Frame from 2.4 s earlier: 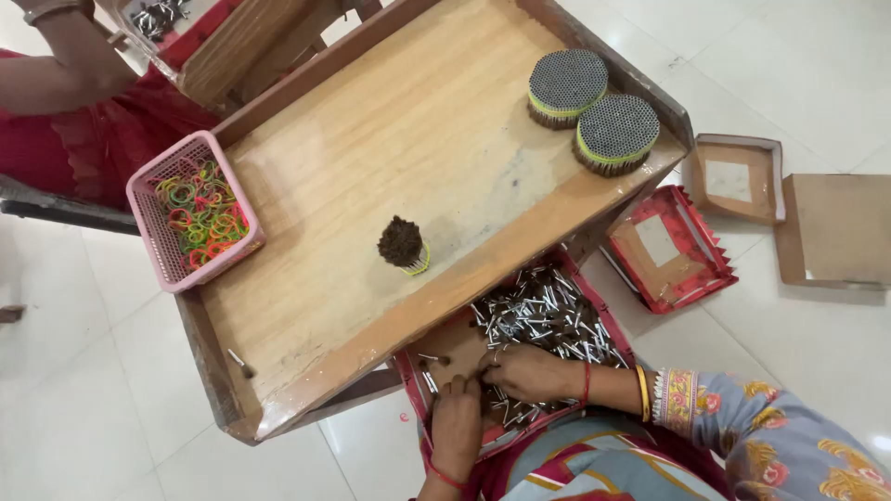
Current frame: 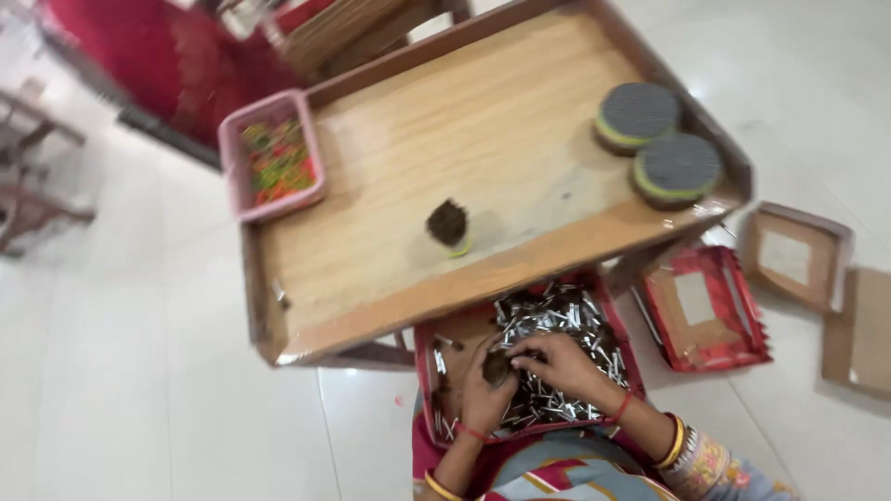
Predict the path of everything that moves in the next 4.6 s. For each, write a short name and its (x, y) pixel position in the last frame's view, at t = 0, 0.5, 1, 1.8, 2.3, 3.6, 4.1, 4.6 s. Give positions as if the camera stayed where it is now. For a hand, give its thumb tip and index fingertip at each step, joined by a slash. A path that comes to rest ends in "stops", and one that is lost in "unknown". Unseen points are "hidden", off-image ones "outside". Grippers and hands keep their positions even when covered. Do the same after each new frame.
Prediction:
bundle of brown brush heads with metal ferrules: (496, 367) hidden hidden (383, 408) hidden (479, 363) (480, 354) (480, 345)
right hand: (514, 369)/(509, 357) (494, 386)/(485, 375) (475, 387)/(464, 367) (445, 374)/(427, 367) (495, 330)/(476, 327) (499, 331)/(491, 320) (491, 352)/(479, 313) (487, 390)/(470, 322)

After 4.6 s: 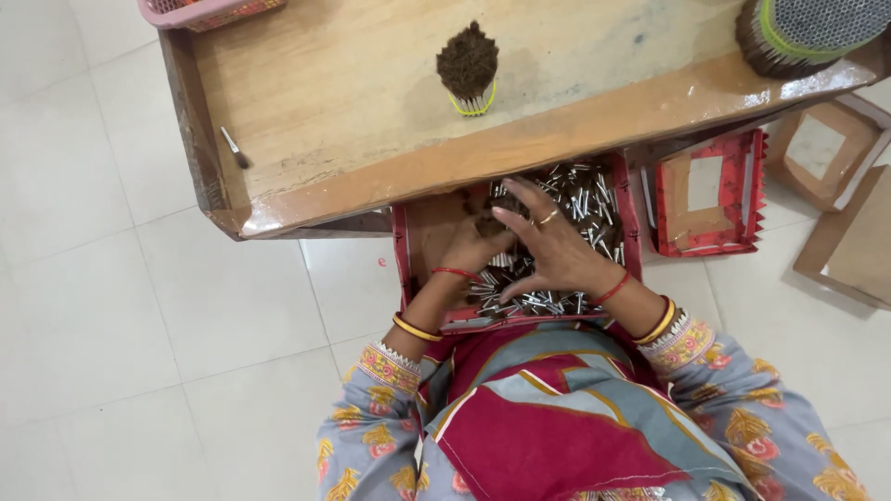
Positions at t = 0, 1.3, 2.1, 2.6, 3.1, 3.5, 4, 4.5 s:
bundle of brown brush heads with metal ferrules: (493, 225) (505, 266) (505, 254) (500, 260) (505, 271) (492, 251) (502, 259) (501, 251)
left hand: (510, 234)/(510, 223) (513, 255)/(517, 231) (522, 262)/(491, 201) (510, 248)/(515, 233) (515, 267)/(516, 235) (517, 267)/(495, 205) (524, 261)/(489, 198) (475, 217)/(475, 192)
right hand: (501, 282)/(498, 206) (502, 291)/(481, 220) (518, 254)/(506, 233) (534, 236)/(533, 224) (499, 300)/(475, 233) (509, 273)/(494, 236) (511, 259)/(498, 235) (525, 203)/(503, 190)

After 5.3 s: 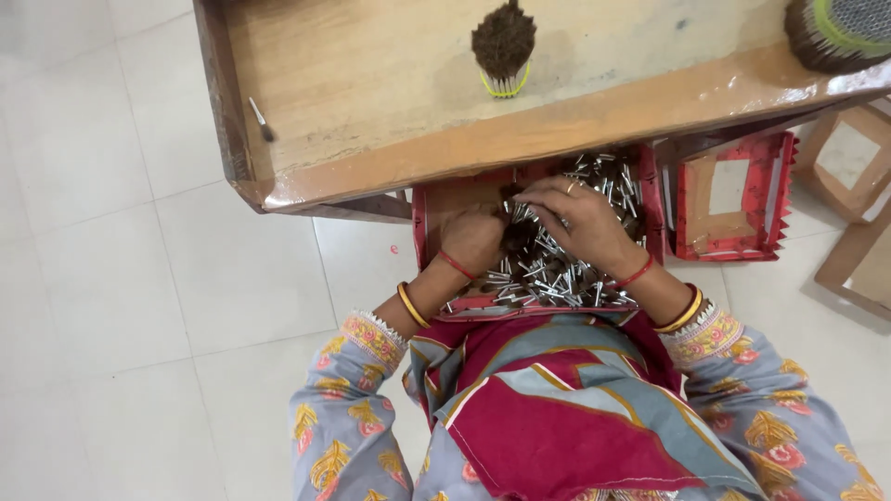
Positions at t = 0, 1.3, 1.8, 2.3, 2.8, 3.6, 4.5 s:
bundle of brown brush heads with metal ferrules: (514, 237) (500, 244) (501, 249) (509, 252) (502, 249) (509, 261) (511, 284)
left hand: (501, 244)/(499, 231) (527, 257)/(517, 204) (526, 256)/(508, 203) (525, 255)/(508, 212) (520, 250)/(517, 215) (524, 252)/(524, 223) (515, 272)/(521, 246)
right hand: (532, 210)/(519, 195) (517, 262)/(503, 227) (522, 247)/(508, 232) (527, 243)/(515, 229) (546, 233)/(533, 214) (542, 229)/(533, 222) (505, 312)/(471, 255)

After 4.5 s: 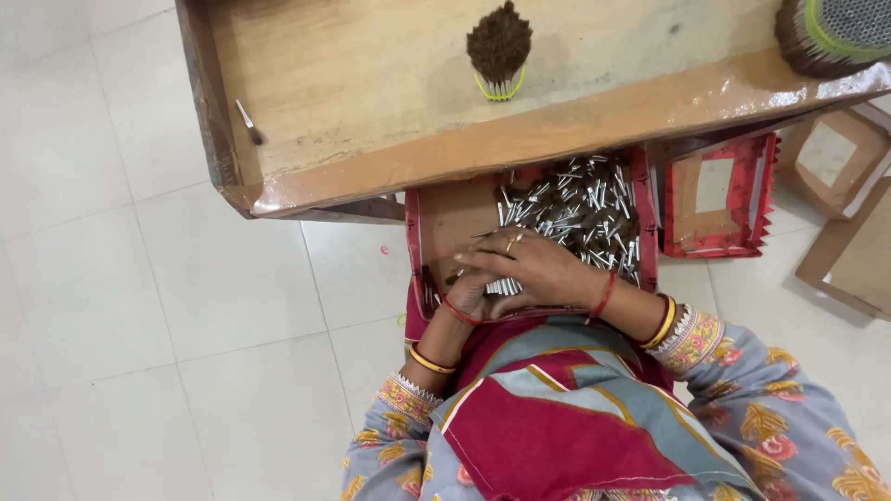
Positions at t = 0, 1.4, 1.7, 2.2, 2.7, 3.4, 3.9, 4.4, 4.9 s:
bundle of brown brush heads with metal ferrules: (503, 278) (503, 248) (493, 247) (507, 271) (507, 272) (506, 238) (488, 237) (510, 250) (500, 236)
left hand: (506, 266)/(512, 240) (505, 257)/(498, 238) (508, 241)/(509, 223) (520, 245)/(523, 219) (516, 254)/(521, 223) (521, 250)/(500, 186) (505, 237)/(498, 200) (519, 237)/(524, 212) (523, 251)/(520, 212)
right hand: (497, 306)/(463, 249) (522, 246)/(504, 214) (521, 227)/(514, 213) (498, 306)/(478, 231) (498, 297)/(480, 216) (523, 235)/(512, 217) (527, 227)/(520, 214) (500, 287)/(486, 202) (519, 257)/(502, 223)

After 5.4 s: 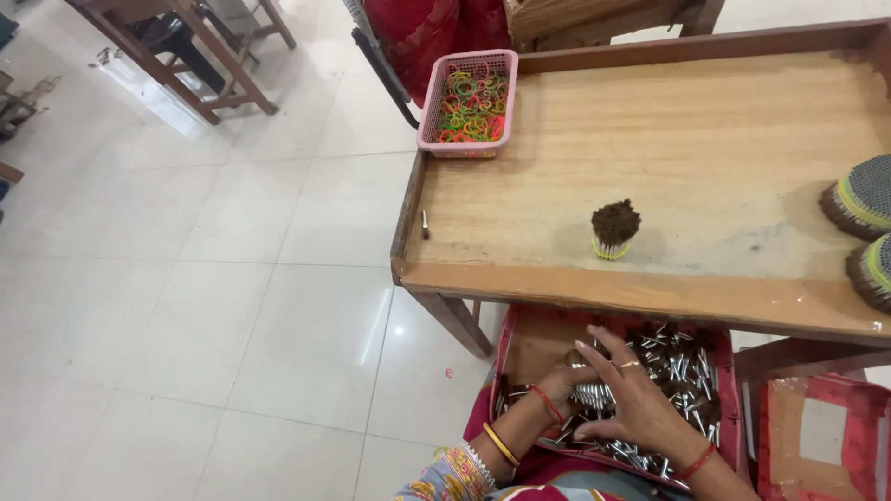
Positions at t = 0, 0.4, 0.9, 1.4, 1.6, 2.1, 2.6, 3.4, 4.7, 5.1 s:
bundle of brown brush heads with metal ferrules: (590, 385) (592, 385) (596, 373) (603, 378) (591, 377) (606, 369) (653, 376) (668, 388) (655, 383) (674, 372)
pink plastic basket of rubber bands: (469, 103) (469, 103) (469, 103) (469, 103) (469, 103) (469, 103) (469, 103) (512, 182) (481, 139) (481, 139)
pinkish-red rubber band: hidden hidden hidden hidden hidden hidden hidden hidden (636, 324) (650, 336)
left hand: (596, 367)/(601, 353) (599, 378)/(612, 375) (603, 372)/(611, 367) (612, 382)/(624, 367) (614, 394)/(626, 364) (631, 406)/(593, 318) (627, 356)/(636, 338) (521, 133)/(511, 135) (627, 317)/(641, 299) (680, 374)/(660, 326)
right hand: (577, 422)/(580, 346) (587, 410)/(580, 337) (597, 396)/(598, 313) (594, 400)/(602, 315) (590, 404)/(585, 327) (586, 381)/(605, 355) (638, 357)/(642, 350) (680, 351)/(667, 352) (677, 339)/(664, 344) (696, 329)/(682, 337)

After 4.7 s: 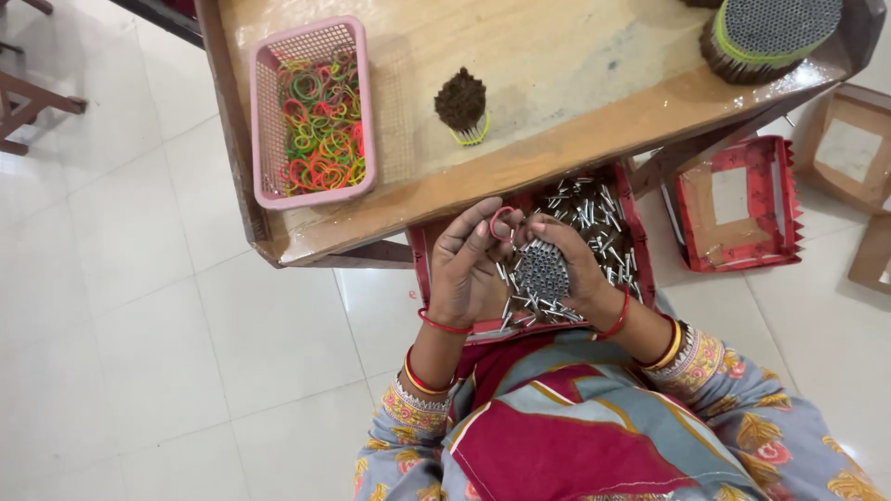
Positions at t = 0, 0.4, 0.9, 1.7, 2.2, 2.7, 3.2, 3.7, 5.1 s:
bundle of brown brush heads with metal ferrules: (542, 269) (557, 249) (546, 256) (501, 112) (544, 125) (538, 93) (536, 95) (523, 83) (523, 83)
pinkish-red rubber band: (503, 223) (513, 235) hidden hidden hidden hidden hidden (525, 104) (525, 104)
red cardboard tray of loose brush heads: (529, 253) (529, 253) (529, 253) (529, 253) (529, 253) (529, 253) (534, 258) (511, 257) (520, 249)
left hand: (483, 226)/(493, 200) (542, 267)/(508, 228) (569, 265)/(554, 215) (422, 130)/(386, 64) (539, 124)/(553, 90) (550, 109)/(553, 87) (565, 97)/(554, 64) (525, 259)/(499, 216) (521, 306)/(519, 280)
right hand: (540, 224)/(531, 234) (556, 205)/(546, 218) (547, 222)/(534, 211) (496, 146)/(489, 53) (557, 145)/(608, 37) (635, 214)/(672, 166) (620, 245)/(642, 199) (620, 246)/(622, 211) (554, 230)/(547, 212)

